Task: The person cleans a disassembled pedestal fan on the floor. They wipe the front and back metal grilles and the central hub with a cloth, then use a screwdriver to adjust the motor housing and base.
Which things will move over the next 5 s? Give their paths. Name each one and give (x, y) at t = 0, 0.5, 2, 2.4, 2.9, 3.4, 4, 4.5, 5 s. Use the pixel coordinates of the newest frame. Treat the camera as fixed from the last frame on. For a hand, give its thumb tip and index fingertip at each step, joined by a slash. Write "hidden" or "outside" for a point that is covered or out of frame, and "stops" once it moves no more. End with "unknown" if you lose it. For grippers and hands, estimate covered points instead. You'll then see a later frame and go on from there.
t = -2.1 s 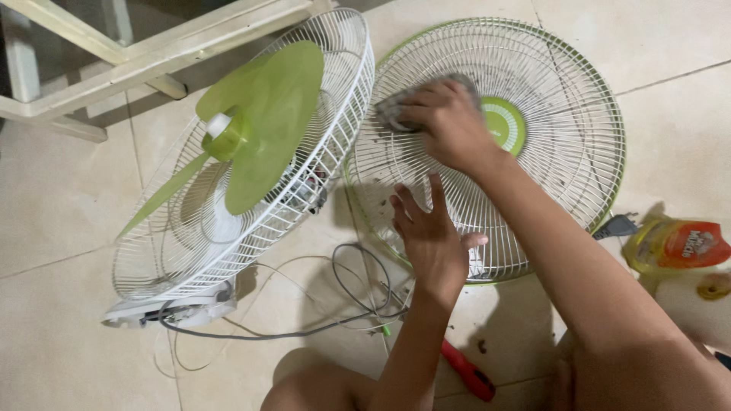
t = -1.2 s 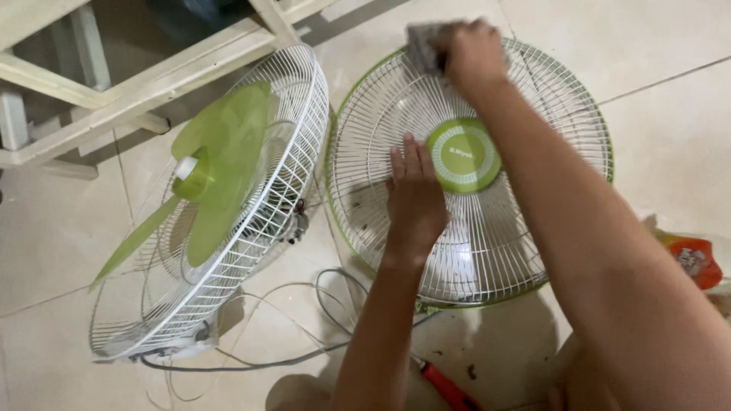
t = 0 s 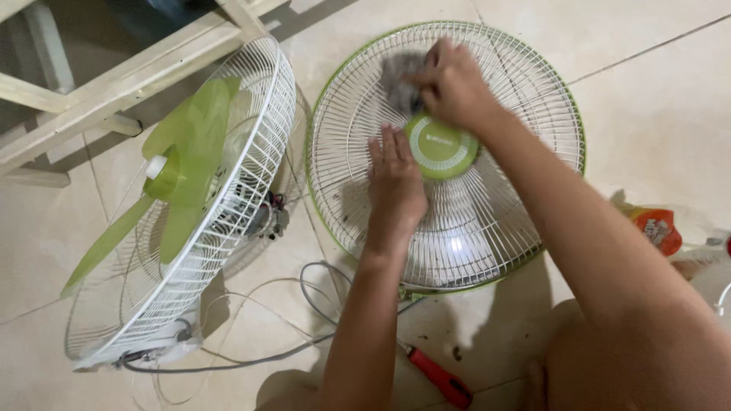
gray checkered cloth: (404, 81) (423, 119) (454, 115) (487, 104) (509, 120) (529, 125) (592, 101) (537, 53) (583, 38)
left hand: (394, 179)/(397, 124) (416, 197)/(399, 137) (443, 205)/(384, 134) stops
right hand: (427, 93)/(410, 82) (450, 131)/(432, 120) (488, 126)/(466, 118) (513, 136)/(482, 110) (527, 142)/(509, 119) (537, 149)/(544, 124) (563, 132)/(589, 86) (526, 93)/(535, 43) (545, 69)/(586, 27)

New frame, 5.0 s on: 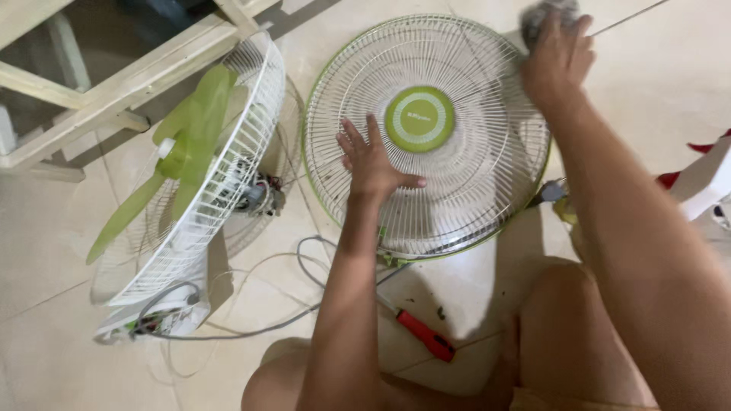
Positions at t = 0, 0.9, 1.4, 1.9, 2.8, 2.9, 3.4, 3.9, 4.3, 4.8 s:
gray checkered cloth: (546, 23) (568, 105) (513, 161) (420, 227) (524, 214) (529, 213) (520, 210) (498, 216) (541, 178) (530, 188)
white wire fan grille with green hub: (420, 122) (420, 122) (420, 122) (420, 122) (424, 130) (418, 128) (417, 121) (402, 111) (398, 72) (401, 25)
green plastic rim ring: (426, 137) (426, 137) (426, 137) (426, 137) (426, 137) (426, 137) (414, 126) (409, 123) (419, 82) (307, 32)
left hand: (427, 184)/(366, 115) (429, 185)/(368, 114) (427, 184)/(368, 114) (421, 159)/(371, 119) (412, 256)/(442, 213) (409, 249)/(445, 214) (438, 266)/(449, 214) (397, 224)/(448, 200) (383, 160)/(429, 124) (300, 106)/(248, 55)
right hand: (514, 52)/(549, 12) (537, 138)/(578, 99) (505, 213)/(516, 164) (452, 262)/(420, 223) (538, 216)/(520, 205) (543, 213)/(523, 202) (536, 208)/(509, 198) (520, 216)/(496, 201) (574, 181)/(538, 167) (549, 192)/(540, 176)

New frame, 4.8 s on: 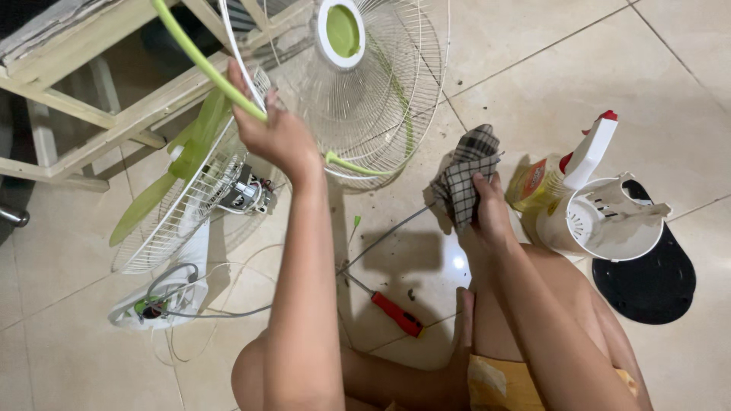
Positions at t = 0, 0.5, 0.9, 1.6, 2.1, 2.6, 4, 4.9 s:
gray checkered cloth: (465, 174) (468, 152) (467, 143) (398, 201) (380, 166) (392, 115) (367, 118) (347, 197)
white wire fan grille with green hub: (343, 46) (363, 110) (398, 124) (420, 124) (419, 123) (421, 122) (415, 128) (413, 136)
green plastic rim ring: (286, 57) (326, 94) (358, 115) (409, 131) (426, 128) (428, 128) (420, 134) (422, 145)
left hand: (275, 102)/(237, 65) (334, 180)/(282, 153) (384, 211)/(339, 210) (394, 219)/(357, 208) (402, 226)/(368, 201) (409, 228)/(371, 207) (406, 233)/(370, 212) (399, 241)/(365, 219)
right hand: (477, 175)/(472, 164) (483, 169)/(489, 153) (492, 167)/(489, 144) (412, 208)/(405, 203) (406, 162)/(399, 156) (385, 132)/(385, 121) (373, 119)/(377, 121) (361, 209)/(346, 208)

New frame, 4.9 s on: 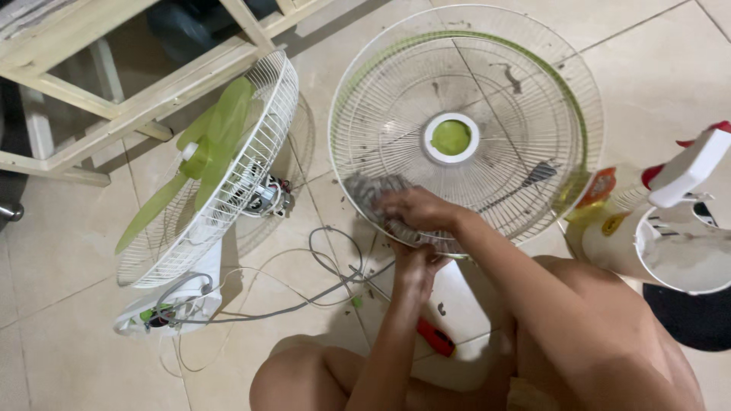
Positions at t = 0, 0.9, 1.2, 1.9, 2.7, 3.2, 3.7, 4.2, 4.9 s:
gray checkered cloth: (379, 201) (480, 216) (456, 143) (473, 161) (445, 166) (460, 201) (475, 129) (507, 107) (424, 139)
white wire fan grille with green hub: (453, 135) (432, 138) (435, 122) (406, 114) (426, 141) (429, 139) (423, 138) (441, 169) (443, 181)
green plastic rim ring: (459, 144) (441, 150) (439, 140) (412, 139) (434, 153) stops
left hand: (435, 250)/(395, 223) (406, 245)/(360, 213) (417, 241)/(365, 208) (417, 249)/(356, 225) (455, 274)/(431, 225) (445, 250)/(444, 232) (434, 253)/(435, 255) (450, 297)/(452, 298) (441, 300)/(439, 299)
right hand: (396, 214)/(378, 213) (501, 219)/(484, 224) (475, 165)/(452, 146) (473, 184)/(470, 156) (446, 192)/(442, 151) (474, 212)/(465, 213) (487, 152)/(486, 145) (494, 129)/(488, 115) (448, 163)/(428, 156)

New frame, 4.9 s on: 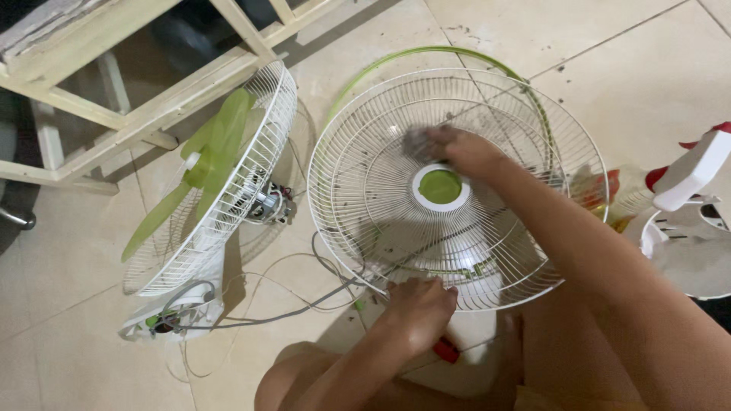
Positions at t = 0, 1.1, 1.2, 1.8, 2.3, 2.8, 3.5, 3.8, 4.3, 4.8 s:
gray checkered cloth: (424, 144) (428, 97) (394, 133) (366, 180) (336, 166) (503, 156) (453, 137) (482, 137) (452, 163) (468, 141)
white wire fan grille with green hub: (442, 187) (445, 203) (438, 201) (432, 215) (428, 220) (422, 207) (404, 167) (371, 155) (371, 174) (366, 183)
left hand: (441, 308)/(440, 307) (463, 231)/(451, 218) (455, 232)/(448, 214) (436, 232)/(441, 221) (438, 224)/(441, 218) (429, 220)/(428, 218) (408, 185)/(394, 182) (382, 181)/(370, 167) (383, 206)/(375, 198) (372, 211)/(368, 211)
right hand: (448, 168)/(428, 161) (438, 111)/(416, 104) (412, 143)/(391, 136) (401, 193)/(367, 199) (372, 167)/(346, 154) (488, 154)/(487, 148) (477, 179)/(452, 147) (481, 179)/(468, 138) (470, 201)/(450, 162) (477, 168)/(468, 135)

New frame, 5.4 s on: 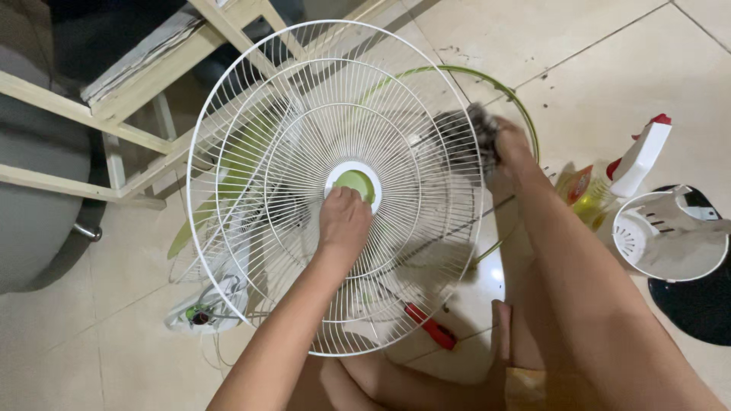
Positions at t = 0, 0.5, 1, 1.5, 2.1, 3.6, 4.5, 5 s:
gray checkered cloth: (466, 140) (489, 97) (447, 110) (380, 237) (402, 173) (423, 150) (409, 202) (399, 190)
white wire fan grille with green hub: (351, 188) (357, 197) (343, 166) (366, 133) (382, 139) (390, 146) (395, 174) (398, 177)
left hand: (359, 215)/(355, 215) (359, 216)/(358, 220) (350, 198)/(342, 194) (359, 173)/(355, 158) (363, 173)/(364, 162) (389, 189)/(386, 188) (376, 206)/(377, 198) (354, 254)/(353, 250)
right hand: (494, 131)/(483, 116) (512, 90)/(500, 80) (461, 142)/(430, 125) (392, 244)/(363, 239) (424, 194)/(411, 154) (426, 174)/(399, 146) (391, 229)/(389, 196) (386, 223)/(380, 193)

